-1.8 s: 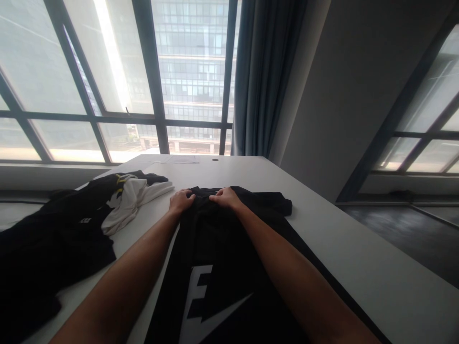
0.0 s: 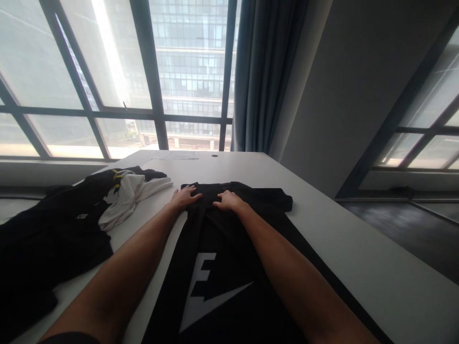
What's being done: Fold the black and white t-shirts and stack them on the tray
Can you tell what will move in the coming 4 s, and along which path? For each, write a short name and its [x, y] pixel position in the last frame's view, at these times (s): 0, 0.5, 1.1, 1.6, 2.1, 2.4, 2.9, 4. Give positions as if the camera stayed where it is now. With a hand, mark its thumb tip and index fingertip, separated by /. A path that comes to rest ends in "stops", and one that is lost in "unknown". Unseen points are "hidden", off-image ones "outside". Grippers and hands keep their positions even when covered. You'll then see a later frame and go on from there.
black Nike t-shirt: [228, 260] [234, 251] [236, 247] [221, 246] stops
left hand: [201, 195]/[199, 190] [208, 203]/[210, 195] [209, 202]/[208, 195] [207, 200]/[207, 190] [203, 189]/[204, 193] [205, 198]/[209, 194] [205, 194]/[202, 192] [210, 185]/[208, 183]
right hand: [214, 205]/[218, 196] [263, 191]/[273, 191] [270, 178]/[275, 177] [208, 180]/[214, 173] [219, 196]/[223, 187] [224, 193]/[232, 185] [230, 194]/[239, 189] [231, 190]/[232, 192]

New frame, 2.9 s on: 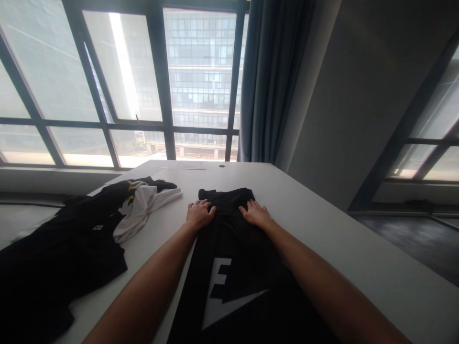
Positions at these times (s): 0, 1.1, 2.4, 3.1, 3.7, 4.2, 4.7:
black Nike t-shirt: [234, 266] [234, 266] [229, 260] [236, 250] [230, 239] [228, 210] [238, 227]
left hand: [215, 207]/[212, 203] [219, 197]/[217, 194] [212, 197]/[207, 188] [226, 239]/[215, 218] [217, 246]/[207, 229] [217, 216]/[209, 206] [204, 254]/[201, 245]
right hand: [240, 206]/[249, 201] [242, 203]/[243, 205] [231, 210]/[241, 200] [254, 240]/[264, 229] [251, 241]/[256, 226] [245, 211]/[251, 206] [288, 226]/[281, 215]

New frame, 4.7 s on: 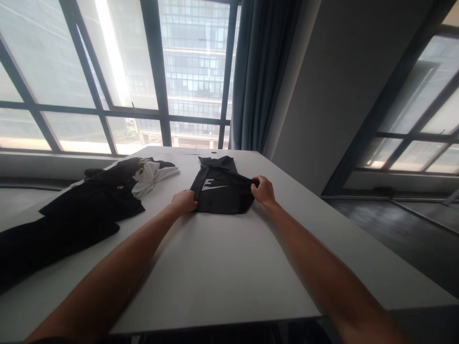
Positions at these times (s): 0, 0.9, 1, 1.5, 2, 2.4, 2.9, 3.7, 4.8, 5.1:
black Nike t-shirt: [221, 187] [226, 189] [225, 189] [226, 189] [228, 190] [225, 191] [222, 196] [219, 199] stops
left hand: [197, 203]/[195, 201] [226, 216]/[223, 209] [223, 219]/[221, 212] [217, 204]/[219, 207] [202, 211]/[212, 207] [208, 208]/[210, 208] [204, 194]/[199, 190] [200, 208]/[208, 199] [206, 212]/[202, 191] [214, 215]/[210, 202]
right hand: [253, 185]/[251, 180] [239, 192]/[240, 191] [232, 203]/[236, 197] [241, 198]/[236, 198] [260, 207]/[250, 203] [251, 207]/[253, 209] [242, 197]/[243, 191] [246, 197]/[239, 192] [237, 204]/[237, 190] [225, 209]/[225, 199]

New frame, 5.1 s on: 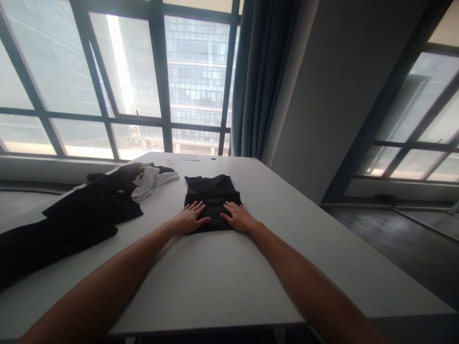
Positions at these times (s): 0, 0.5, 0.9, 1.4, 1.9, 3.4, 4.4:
black Nike t-shirt: [213, 204] [212, 203] [214, 209] [215, 209] [216, 207] [213, 215] [209, 214]
left hand: [211, 219]/[207, 207] [202, 210]/[195, 200] [200, 225]/[198, 206] [179, 231]/[197, 218] [191, 213]/[198, 211] [188, 204]/[186, 204] [186, 202]/[189, 188]
right hand: [222, 214]/[222, 204] [234, 205]/[235, 197] [238, 205]/[237, 198] [247, 213]/[238, 205] [245, 212]/[239, 211] [235, 211]/[234, 206] [234, 213]/[232, 208]

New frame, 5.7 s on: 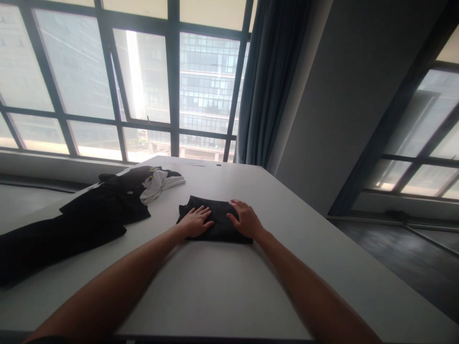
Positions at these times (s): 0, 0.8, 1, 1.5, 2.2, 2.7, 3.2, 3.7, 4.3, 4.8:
black Nike t-shirt: [216, 220] [216, 221] [219, 223] [225, 227] [219, 222] [212, 215] [254, 201] [278, 202] [277, 193] [277, 193]
left hand: [214, 223]/[213, 213] [222, 227]/[221, 214] [228, 240]/[231, 227] [219, 243]/[223, 230] [188, 222]/[196, 210] [188, 211]/[191, 204] [196, 215]/[200, 211] [196, 215]/[200, 211] [198, 214]/[203, 210] [189, 209]/[192, 203]
right hand: [229, 215]/[228, 205] [235, 213]/[238, 206] [242, 214]/[243, 208] [245, 207]/[245, 202] [243, 222]/[243, 215] [219, 229]/[218, 216] [242, 216]/[242, 211] [258, 210]/[263, 206] [262, 197]/[265, 194] [256, 209]/[257, 206]

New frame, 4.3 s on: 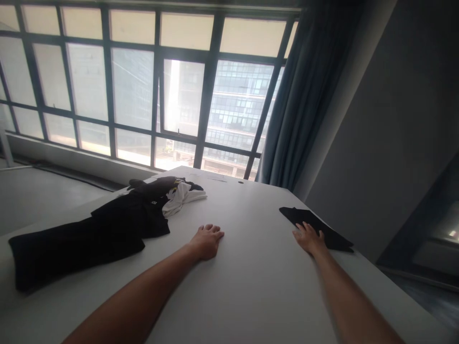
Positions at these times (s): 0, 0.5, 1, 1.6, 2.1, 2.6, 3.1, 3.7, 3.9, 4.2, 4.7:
white t-shirt: [179, 197] [179, 197] [181, 197] [195, 207] [263, 280] [250, 244] [253, 235] [247, 237] [242, 244] [227, 233] [228, 233]
black t-shirt with yellow print: [148, 201] [148, 201] [148, 201] [159, 208] [192, 226] [191, 218] [174, 200] [164, 207] stops
left hand: [220, 240]/[225, 235] [210, 231]/[213, 224] [182, 214]/[182, 210] [220, 225]/[219, 221] [237, 256]/[244, 248] [211, 236]/[219, 227] [159, 188]/[155, 181] [217, 241]/[221, 222] [213, 234]/[218, 228] [186, 202]/[189, 200] [228, 238]/[230, 242]
right hand: [294, 229]/[297, 225] [287, 244]/[287, 240] [286, 246]/[287, 242] [287, 246]/[286, 240] [263, 252]/[257, 240] [275, 249]/[271, 248] [314, 249]/[313, 247] [282, 256]/[277, 246] [279, 257]/[266, 244] [289, 256]/[280, 251] [296, 235]/[290, 234]

